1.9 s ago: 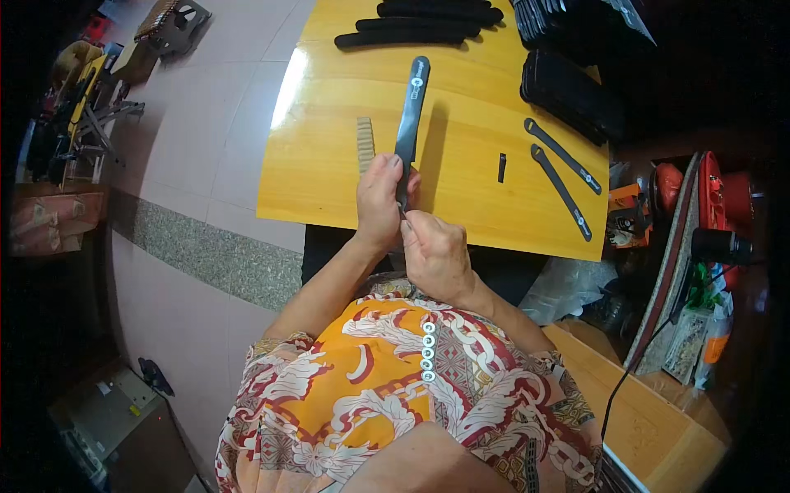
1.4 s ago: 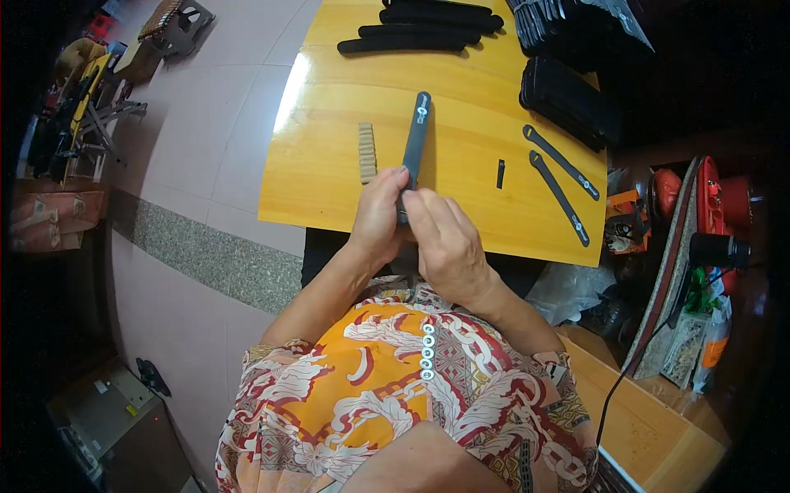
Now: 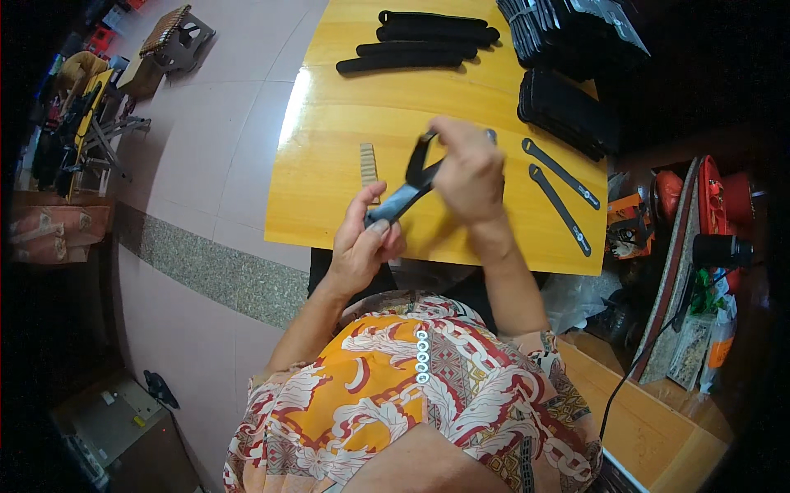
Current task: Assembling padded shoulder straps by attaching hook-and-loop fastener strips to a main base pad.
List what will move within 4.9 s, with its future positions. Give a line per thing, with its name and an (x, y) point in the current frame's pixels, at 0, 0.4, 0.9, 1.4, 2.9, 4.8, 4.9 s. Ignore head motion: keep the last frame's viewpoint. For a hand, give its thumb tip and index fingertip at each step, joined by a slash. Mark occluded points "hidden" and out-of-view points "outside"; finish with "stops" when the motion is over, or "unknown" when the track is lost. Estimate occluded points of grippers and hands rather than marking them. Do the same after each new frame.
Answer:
stack of black hook-and-loop straps: (413, 191) (405, 159) (451, 231) (392, 148) (409, 167) (412, 160) (399, 167)
black hook-and-loop strap with logo: (420, 166) (491, 173) (562, 184) (591, 165) (582, 170) stops
left hand: (380, 228)/(388, 188) (369, 214)/(381, 191) (391, 247)/(407, 244) (357, 200)/(371, 199) (388, 195)/(402, 205) (400, 197)/(403, 203) (390, 185)/(400, 194)
right hand: (443, 146)/(436, 126) (439, 195)/(449, 153) (623, 163)/(621, 161) (596, 168)/(595, 168) (416, 243)/(417, 235) (423, 231)/(423, 230) (424, 231)/(425, 227)

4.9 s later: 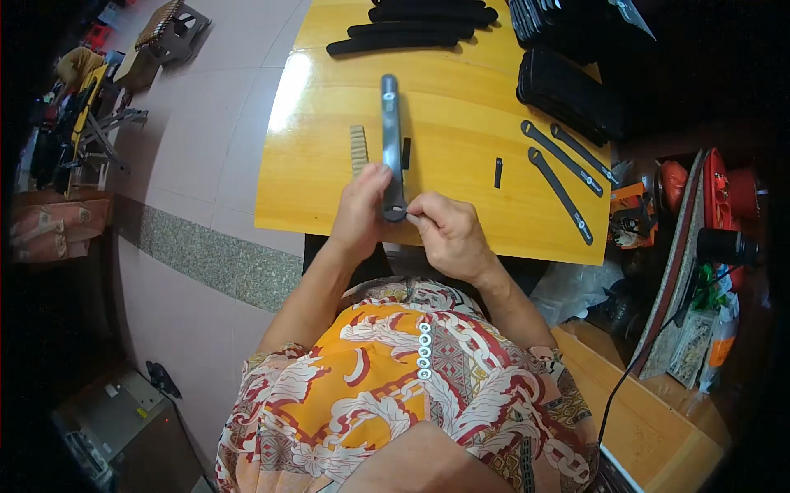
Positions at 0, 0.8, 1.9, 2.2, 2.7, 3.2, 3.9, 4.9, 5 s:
stack of black hook-and-loop straps: (391, 148) (390, 150) (388, 140) (398, 148) (387, 122) (435, 148) (409, 154) stops
black hook-and-loop strap with logo: hidden hidden (388, 142) (399, 138) (414, 150) (431, 164) hidden (579, 221) (573, 218)
left hand: (382, 167)/(393, 177) (386, 163)/(398, 171) (379, 205)/(364, 169) (387, 192)/(375, 159) (378, 184)/(396, 163) (399, 178)/(423, 204) (362, 192)/(377, 211) (375, 192)/(398, 205) (383, 189)/(407, 203)
right hand: (417, 215)/(418, 210) (413, 225)/(402, 195) (390, 188)/(385, 181) (418, 128)/(412, 121) (415, 170)/(414, 137) (423, 186)/(424, 181) (617, 266)/(615, 267) (558, 204)/(559, 189) (538, 206)/(539, 188)

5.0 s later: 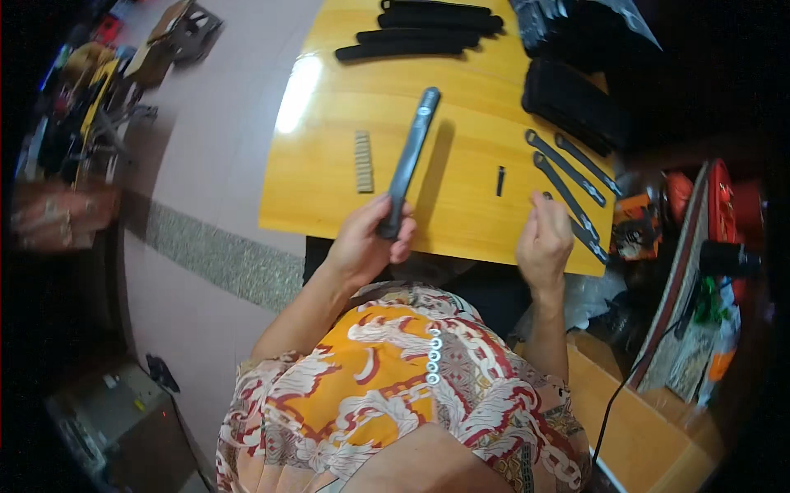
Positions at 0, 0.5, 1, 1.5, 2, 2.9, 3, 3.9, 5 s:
stack of black hook-and-loop straps: (409, 160) (401, 170) (404, 170) (413, 169) (409, 160) (411, 150) (413, 154) (419, 162) (425, 148)
left hand: (382, 195)/(405, 208) (381, 198)/(398, 215) (386, 199)/(401, 217) (398, 206)/(406, 221) (397, 203)/(403, 218) (403, 189)/(406, 207) (402, 189)/(406, 205) (399, 205)/(397, 182) (384, 164)/(384, 142)
right hand: (536, 213)/(536, 195) (414, 235)/(413, 229) (415, 236)/(412, 226) (420, 240)/(416, 231) (411, 229)/(409, 222) (402, 250)/(408, 250) (402, 252)/(408, 251) (398, 206)/(397, 183) (397, 176)/(387, 163)

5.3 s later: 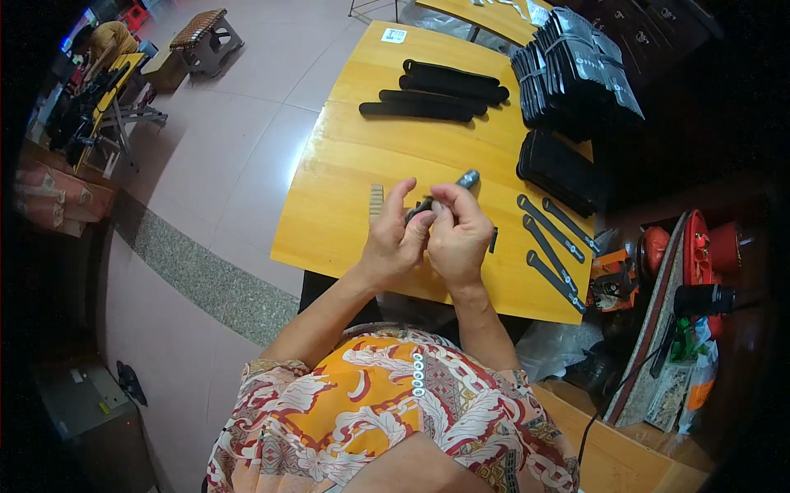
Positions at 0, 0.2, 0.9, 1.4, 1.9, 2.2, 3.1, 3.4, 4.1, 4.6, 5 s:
stack of black hook-and-loop straps: (432, 202) (446, 215) (432, 207) (343, 221) (339, 184) stops
black hook-and-loop strap with logo: (555, 281) (555, 281) (555, 281) (555, 281) (555, 281) (555, 281) (555, 281) (555, 281) (555, 281) (567, 283) (562, 298)
black hook-and-loop strap with logo: (441, 197) (465, 179) (447, 181) (604, 199) (549, 266) (508, 255) (456, 252) (458, 221) stops
left hand: (423, 215)/(412, 179) (434, 232)/(423, 195) (417, 227)/(426, 221) (298, 267)/(308, 261) (320, 213)/(308, 220) (334, 219)/(325, 229) (413, 236)/(409, 236) (413, 202)/(405, 199) (434, 230)/(437, 222) (518, 260)/(537, 248) (525, 267)/(537, 250)
right hand: (439, 203)/(433, 192) (480, 165)/(477, 152) (447, 166)/(453, 152) (662, 171)/(658, 167) (565, 226)/(567, 218) (500, 251)/(503, 239) (505, 266)/(502, 258) (509, 232)/(512, 231) (549, 275)/(553, 264) (540, 270)/(542, 260) (543, 302)/(550, 298)

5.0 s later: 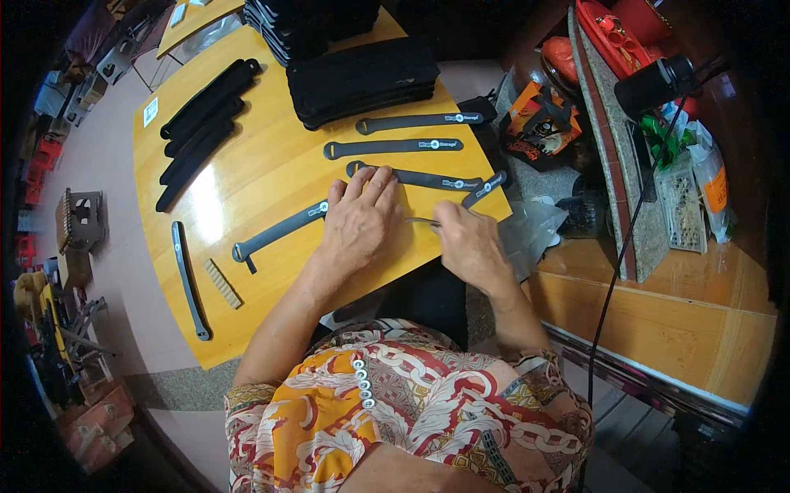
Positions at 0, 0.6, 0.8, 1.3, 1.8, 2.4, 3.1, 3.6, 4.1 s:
black hook-and-loop strap with logo: (454, 213) (492, 233) (425, 263) (316, 260) (293, 237) stops
left hand: (392, 210)/(392, 181) (379, 219)/(389, 188) (379, 266)/(377, 245) (263, 280)/(264, 275) (243, 261)/(243, 260) (240, 264)/(239, 262) (244, 262)/(242, 263) (240, 262)/(238, 263) (237, 259)/(236, 264)
right hand: (441, 227)/(445, 219) (495, 248)/(495, 241) (408, 270)/(409, 260) (389, 234)/(382, 229) (360, 204)/(362, 198) (358, 207)/(363, 201) (360, 204)/(365, 199) (355, 207)/(362, 203) (354, 204)/(365, 189)

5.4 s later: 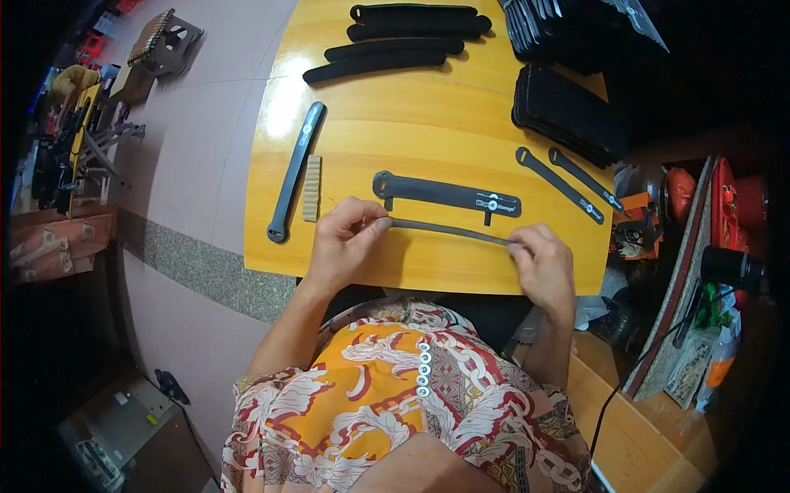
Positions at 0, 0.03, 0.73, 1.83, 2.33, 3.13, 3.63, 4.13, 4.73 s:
black hook-and-loop strap with logo: (562, 185) (562, 185) (562, 185) (562, 185) (562, 185) (559, 213) (483, 263) (451, 217) (445, 213)
black hook-and-loop strap with logo: (447, 229) (449, 227) (449, 207) stops
left hand: (384, 220)/(382, 219) (382, 218)/(381, 217) (376, 190)/(372, 190) (369, 188)/(365, 190) (372, 189)/(363, 188) outside (423, 257)/(422, 247) (373, 202)/(373, 210) (371, 201)/(370, 199)
right hand: (516, 245)/(517, 239) (521, 242)/(522, 236) (517, 215)/(519, 213) (511, 213)/(516, 216) (511, 212)/(522, 208) (544, 190)/(549, 176) (462, 260)/(461, 251) (522, 229)/(520, 222) (516, 220)/(517, 218)

